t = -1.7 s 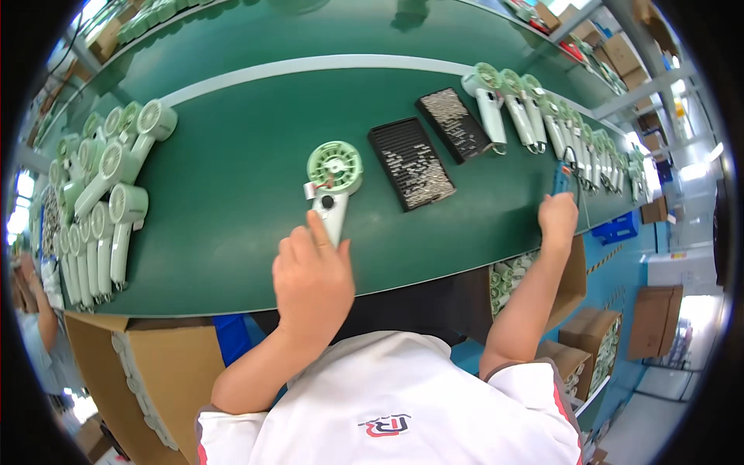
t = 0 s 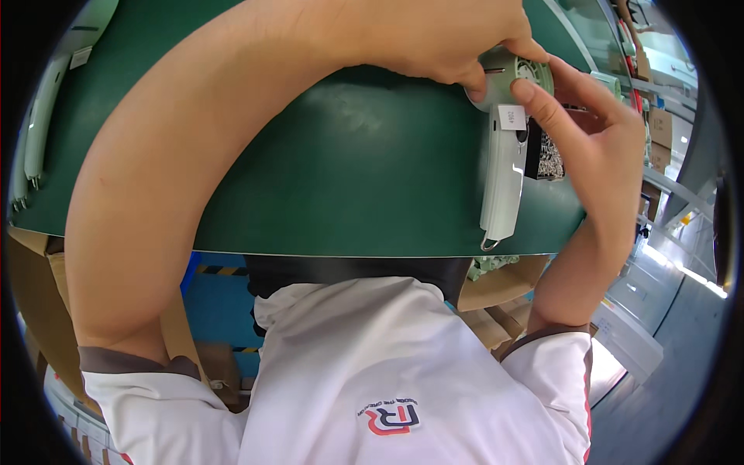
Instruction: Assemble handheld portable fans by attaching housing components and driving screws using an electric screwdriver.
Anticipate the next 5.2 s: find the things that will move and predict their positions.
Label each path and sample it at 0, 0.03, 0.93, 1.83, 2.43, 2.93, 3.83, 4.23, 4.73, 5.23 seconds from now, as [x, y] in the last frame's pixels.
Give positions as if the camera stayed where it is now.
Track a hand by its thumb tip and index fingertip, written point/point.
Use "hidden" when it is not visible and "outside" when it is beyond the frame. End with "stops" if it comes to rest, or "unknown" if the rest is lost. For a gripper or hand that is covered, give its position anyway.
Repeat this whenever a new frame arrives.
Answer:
mint green handheld fan: [507, 137] [506, 139] [524, 101] [519, 142] [505, 150] [505, 150] [527, 158] stops
teal electric screwdriver: hidden hidden [604, 218] [604, 218] [602, 215] [597, 224] [672, 160] stops
left hand: [484, 83]/[526, 57] [483, 84]/[521, 59] [508, 26]/[559, 8] [501, 109]/[564, 45] [484, 123]/[543, 70] [492, 124]/[543, 74] [499, 138]/[552, 93] stops
right hand: [522, 92]/[542, 62] [522, 93]/[540, 64] [525, 57]/[548, 63] [538, 74]/[529, 66] [603, 194]/[603, 206] [606, 206]/[593, 210] [681, 162]/[673, 122] [675, 147]/[664, 109] [672, 139]/[658, 109] [671, 136]/[657, 107]

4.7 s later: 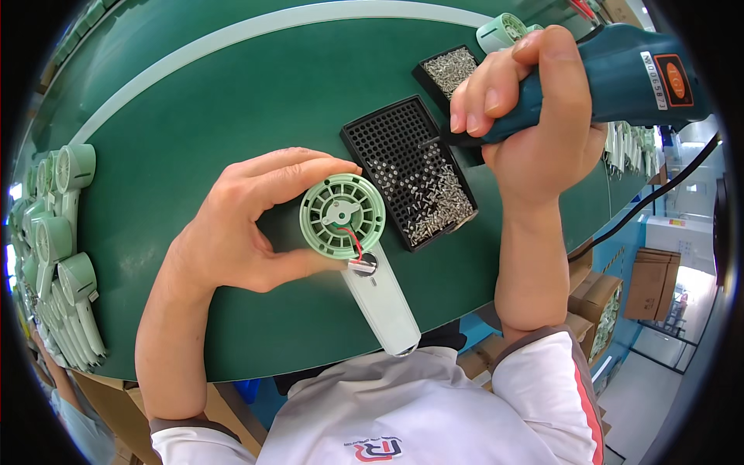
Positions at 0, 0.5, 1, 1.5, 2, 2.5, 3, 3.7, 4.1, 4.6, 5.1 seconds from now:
teal electric screwdriver: [575, 88] [577, 93] [599, 113] [604, 244] [524, 329] [453, 377] [491, 335] hidden [602, 106] [584, 91] [579, 87]
left hand: [334, 251]/[356, 170] [338, 251]/[357, 170] [341, 249]/[358, 169] [340, 252]/[357, 174] [343, 254]/[362, 180] [334, 247]/[355, 173] [354, 261]/[375, 187] [347, 251]/[363, 172] [335, 250]/[356, 171] stops
right hand: [568, 53]/[510, 33] [562, 52]/[503, 31] [630, 73]/[556, 16] [708, 230]/[552, 56] [684, 226]/[313, 73] [242, 399]/[256, 144] [262, 325]/[294, 255] unknown

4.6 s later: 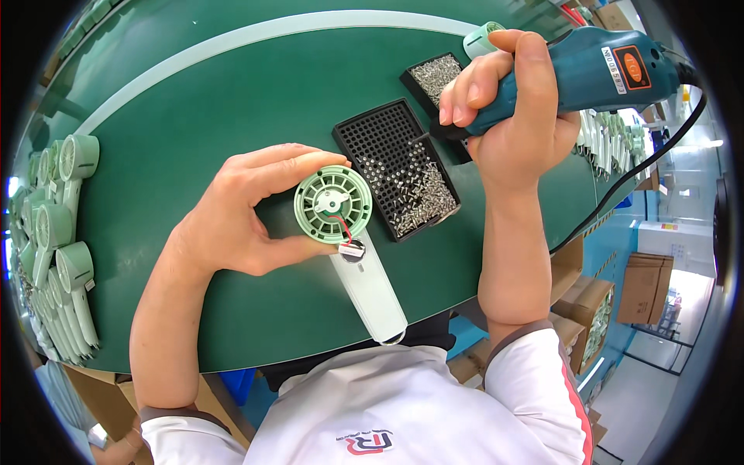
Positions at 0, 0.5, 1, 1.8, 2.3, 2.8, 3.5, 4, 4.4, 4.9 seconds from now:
mint green handheld fan: [351, 251] [352, 252] [352, 253] [352, 253] [354, 255] [365, 265] [344, 248] stops
teal electric screwdriver: [552, 84] [546, 80] [559, 96] [558, 162] [535, 177] [555, 199] [558, 85] [541, 72] [539, 65] [567, 82]
left hand: [325, 243]/[348, 161] [327, 239]/[347, 161] [330, 239]/[348, 162] [333, 242]/[352, 165] [337, 240]/[354, 170] [352, 243]/[373, 172] [323, 235]/[341, 159] stops
right hand: [541, 50]/[489, 31] [523, 44]/[482, 39] [563, 51]/[505, 27] [657, 118]/[509, 19] [581, 133]/[434, 75] [504, 170]/[437, 156] [553, 40]/[507, 22] [531, 33]/[487, 27] [515, 31]/[479, 36] [576, 31]/[520, 15]

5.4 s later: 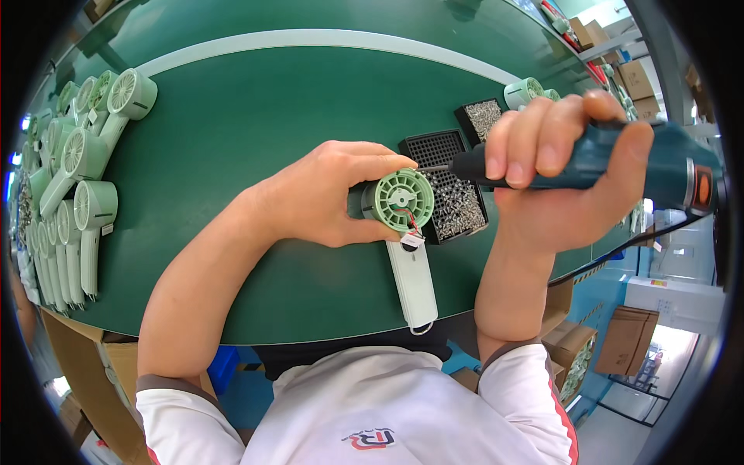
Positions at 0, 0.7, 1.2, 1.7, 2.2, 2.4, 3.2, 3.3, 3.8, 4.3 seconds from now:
teal electric screwdriver: [587, 160] [599, 195] [600, 203] [601, 191] [589, 163] [592, 154] [571, 139] [565, 135] [541, 128] [509, 103]
left hand: [390, 234]/[415, 171] [393, 179]/[408, 149] [394, 176]/[397, 166] [396, 194]/[408, 158] [381, 235]/[416, 166] [381, 230]/[409, 166] unknown
right hand: [649, 149]/[596, 81] [656, 208]/[635, 150] [657, 213]/[641, 154] [654, 188]/[625, 118] [625, 127]/[561, 61] [614, 114]/[538, 57] [581, 90]/[503, 50] [571, 85]/[505, 56] [511, 86]/[478, 70] [450, 83]/[444, 88]

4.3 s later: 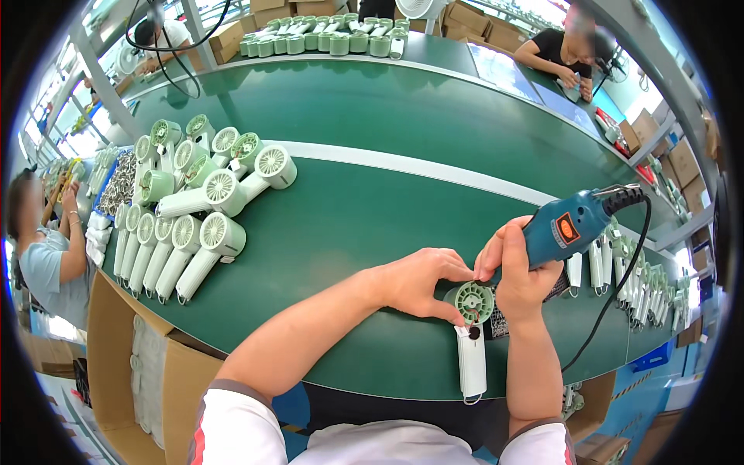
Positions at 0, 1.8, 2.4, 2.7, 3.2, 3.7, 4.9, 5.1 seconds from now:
mint green handheld fan: [471, 336] [461, 333] [470, 328] [484, 323] [502, 327] [499, 325] [551, 434] [551, 435]
teal electric screwdriver: [546, 237] [599, 337] [605, 339] stops
left hand: [459, 326]/[471, 287] [443, 315]/[467, 271] [457, 307]/[465, 266] [464, 305]/[464, 255] [460, 336]/[490, 272] [452, 335]/[472, 265] [565, 390]/[594, 370] [564, 383]/[590, 363]
right hand: [512, 225]/[508, 228] [598, 328]/[601, 334] [505, 379]/[544, 336] [500, 366]/[524, 338] [529, 360]/[546, 334] [515, 362]/[536, 335] [545, 439]/[545, 446] [551, 429]/[541, 444]

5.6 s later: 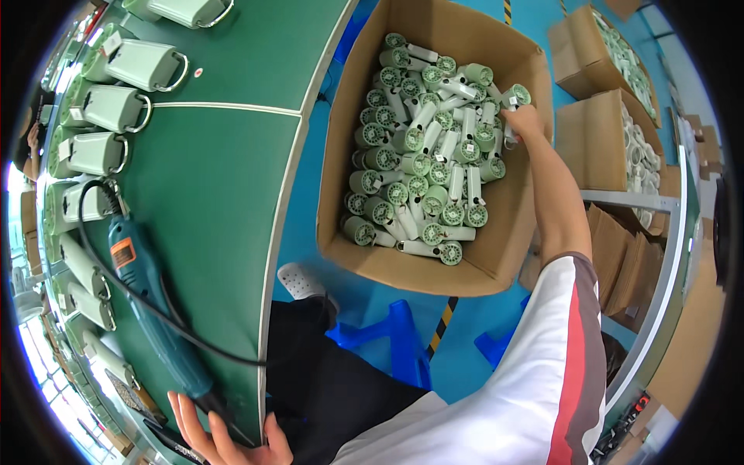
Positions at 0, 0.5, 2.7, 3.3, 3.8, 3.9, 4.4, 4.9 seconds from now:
left hand: [266, 421]/[205, 410] [275, 425]/[203, 414] [285, 404]/[231, 373] unknown
right hand: [500, 111]/[514, 124] [497, 117]/[510, 118] [434, 95]/[434, 92] [353, 332]/[327, 324] outside outside outside outside

